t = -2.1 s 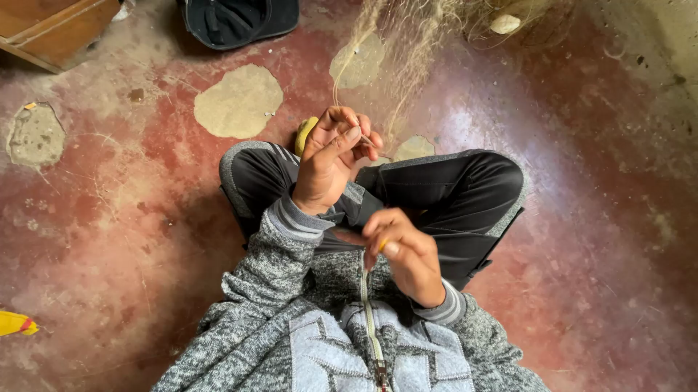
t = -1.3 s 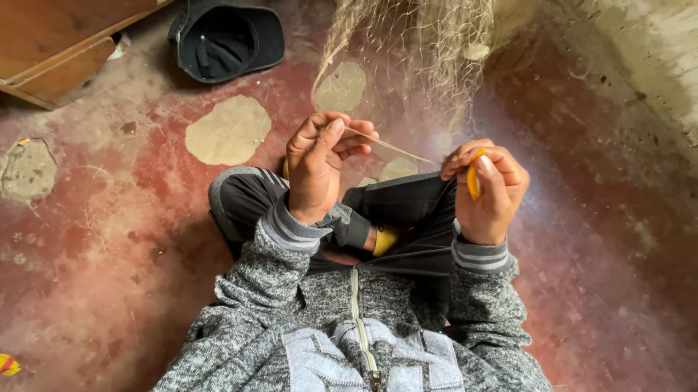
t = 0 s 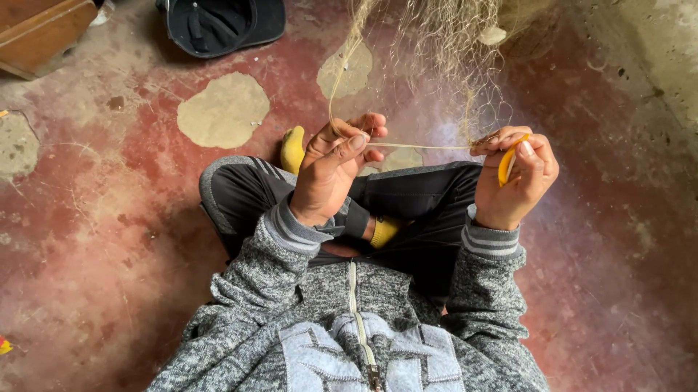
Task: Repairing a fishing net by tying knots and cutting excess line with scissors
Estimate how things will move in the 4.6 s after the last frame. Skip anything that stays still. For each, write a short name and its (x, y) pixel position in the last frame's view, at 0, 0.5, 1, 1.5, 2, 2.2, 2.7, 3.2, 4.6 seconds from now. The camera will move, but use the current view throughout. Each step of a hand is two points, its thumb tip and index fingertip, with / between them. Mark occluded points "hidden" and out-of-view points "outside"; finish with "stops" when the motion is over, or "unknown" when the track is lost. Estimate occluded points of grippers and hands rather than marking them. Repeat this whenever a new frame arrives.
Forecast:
yellow netting needle: (506, 161) (505, 163) (500, 172) (493, 176) (503, 180) (508, 186) (428, 211) (415, 195) (408, 208)
beige fishing net: (438, 49) (442, 49) (443, 55) (442, 62) (449, 79) (442, 77) (430, 81) (431, 86) (425, 93)
left hand: (360, 140)/(362, 138) (364, 145)/(363, 142) (381, 143)/(362, 140) (386, 149)/(370, 144) (381, 149)/(372, 145) (384, 149)/(375, 143) (391, 156)/(382, 149) (390, 163)/(381, 158) (373, 169)/(377, 165)
right hand: (521, 148)/(511, 149) (520, 151)/(510, 151) (512, 160)/(504, 160) (500, 163)/(490, 163) (514, 164)/(504, 168) (517, 170)/(502, 168) (435, 203)/(419, 197) (418, 183)/(402, 190) (406, 199)/(402, 193)

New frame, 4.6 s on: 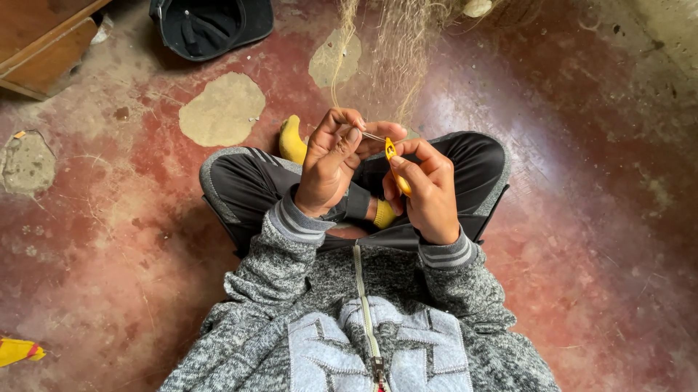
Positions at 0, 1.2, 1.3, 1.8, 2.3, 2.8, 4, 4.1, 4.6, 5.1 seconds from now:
yellow netting needle: (397, 168) (383, 150) (382, 150) (384, 160) (384, 154) (371, 156) (558, 195) (549, 162) (385, 166) (411, 141)
beige fishing net: (397, 46) (398, 44) (397, 43) (399, 48) (398, 46) (392, 49) (378, 58) (378, 60) (371, 61) (365, 57)
left hand: (356, 128)/(360, 125) (358, 130)/(359, 125) (356, 129)/(357, 124) (350, 132)/(352, 129) (357, 132)/(360, 128) (347, 132)/(350, 128) (345, 131)/(346, 128) (342, 132)/(344, 129) (332, 129)/(338, 126) (333, 129)/(337, 128)
right hand: (394, 159)/(390, 154) (402, 144)/(389, 123) (407, 143)/(392, 127) (395, 145)/(395, 136) (402, 136)/(401, 133) (408, 145)/(410, 107) (604, 204)/(582, 186) (594, 167)/(572, 151) (380, 142)/(374, 153) (418, 145)/(404, 136)

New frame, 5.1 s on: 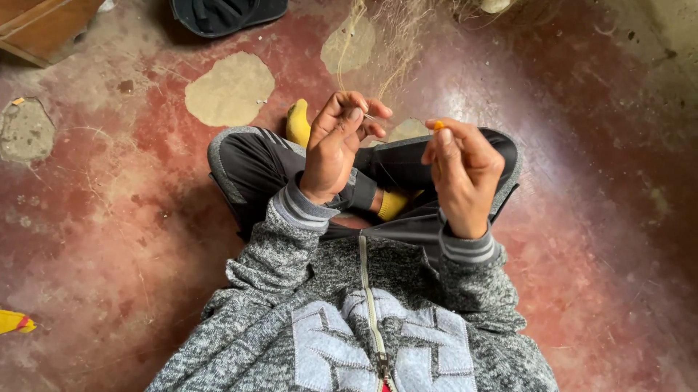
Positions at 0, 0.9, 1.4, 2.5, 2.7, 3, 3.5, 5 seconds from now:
yellow netting needle: (438, 127) (412, 130) (643, 184) (444, 138) (444, 142) (433, 139) (431, 141) (374, 148)
beige fishing net: (398, 37) (407, 34) (395, 33) (417, 38) (420, 40) (412, 42) (412, 44) (402, 28)
left hand: (358, 111)/(362, 109) (365, 117)/(369, 118) (347, 117)/(351, 113) (348, 111)/(355, 109) (346, 109)/(350, 110) (338, 111)/(344, 108) (338, 117)/(343, 115) (352, 126)/(358, 122)
right hand: (446, 131)/(431, 121) (431, 115)/(425, 105) outside/(655, 149) (448, 118)/(434, 122) (450, 121)/(435, 122) (435, 120)/(423, 125) (433, 121)/(419, 126) (377, 146)/(367, 141)

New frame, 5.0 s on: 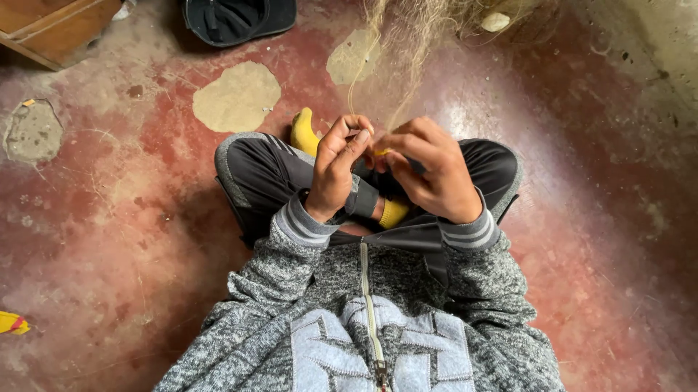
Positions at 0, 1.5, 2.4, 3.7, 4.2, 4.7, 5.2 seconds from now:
yellow netting needle: (384, 154) (413, 175) (405, 156) (447, 188) (495, 176) (494, 153) (486, 144)
beige fishing net: (412, 41) (411, 53) (415, 54) (409, 56) (409, 60) (399, 58) (394, 55)
left hand: (362, 133)/(367, 130) (370, 144)/(359, 133) (371, 146)/(361, 136) (342, 133)/(345, 133) stops
right hand: (386, 152)/(377, 147) (404, 170)/(399, 160) (396, 151)/(392, 141) (423, 178)/(417, 174) (468, 154)/(463, 152) (472, 130)/(466, 126) (464, 120)/(457, 118)

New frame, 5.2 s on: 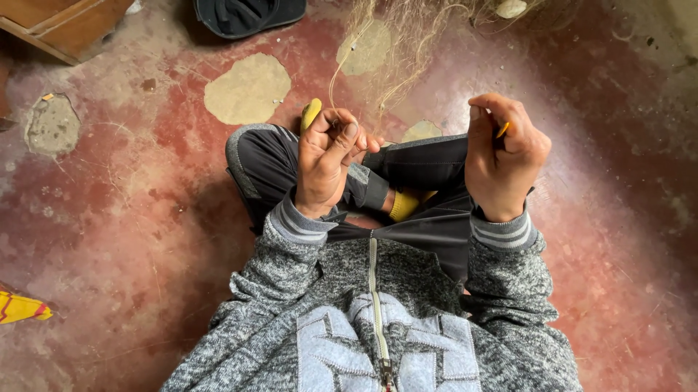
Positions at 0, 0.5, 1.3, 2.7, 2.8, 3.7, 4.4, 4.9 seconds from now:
yellow netting needle: (503, 130) (506, 135) (412, 85) (384, 98) (406, 110) (435, 98) (392, 106) (388, 112)
beige fishing net: (408, 39) (404, 38) (398, 21) (402, 10) (404, 10) stops
left hand: (352, 126)/(352, 119) (350, 124)/(350, 117) (352, 115)/(347, 112) (370, 94)/(363, 90) (369, 92)/(364, 88) (363, 91)/(358, 87) (364, 95)/(359, 89) (365, 98)/(359, 91)
right hand: (480, 105)/(473, 103) (486, 109)/(475, 106) (415, 85)/(381, 42) (398, 104)/(385, 97) (412, 108)/(410, 111) (433, 90)/(422, 88) (390, 103)/(382, 99) (386, 107)/(381, 106)

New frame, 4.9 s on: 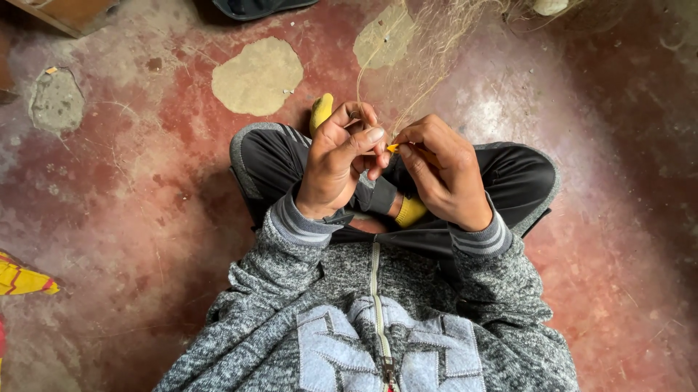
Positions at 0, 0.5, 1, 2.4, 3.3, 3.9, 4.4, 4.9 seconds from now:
yellow netting needle: (404, 149) (395, 156) (462, 253) (459, 195) (381, 169) (427, 179) (433, 167) (404, 178)
beige fishing net: (434, 41) (436, 41) (436, 39) (435, 51) (437, 53) (431, 53) (426, 52) (425, 54)
left hand: (379, 130)/(374, 119) (380, 130)/(375, 121) (380, 129)/(376, 122) (361, 122)/(363, 128) (373, 151)/(373, 157) (358, 146)/(361, 150) (352, 142)/(358, 146) (358, 148)/(361, 152)
right hand: (402, 145)/(396, 143) (388, 156)/(383, 145) (489, 266)/(481, 261) (436, 185)/(427, 178) (385, 164)/(381, 168) (393, 163)/(396, 152) (393, 163)/(392, 161) (373, 158)/(370, 161)

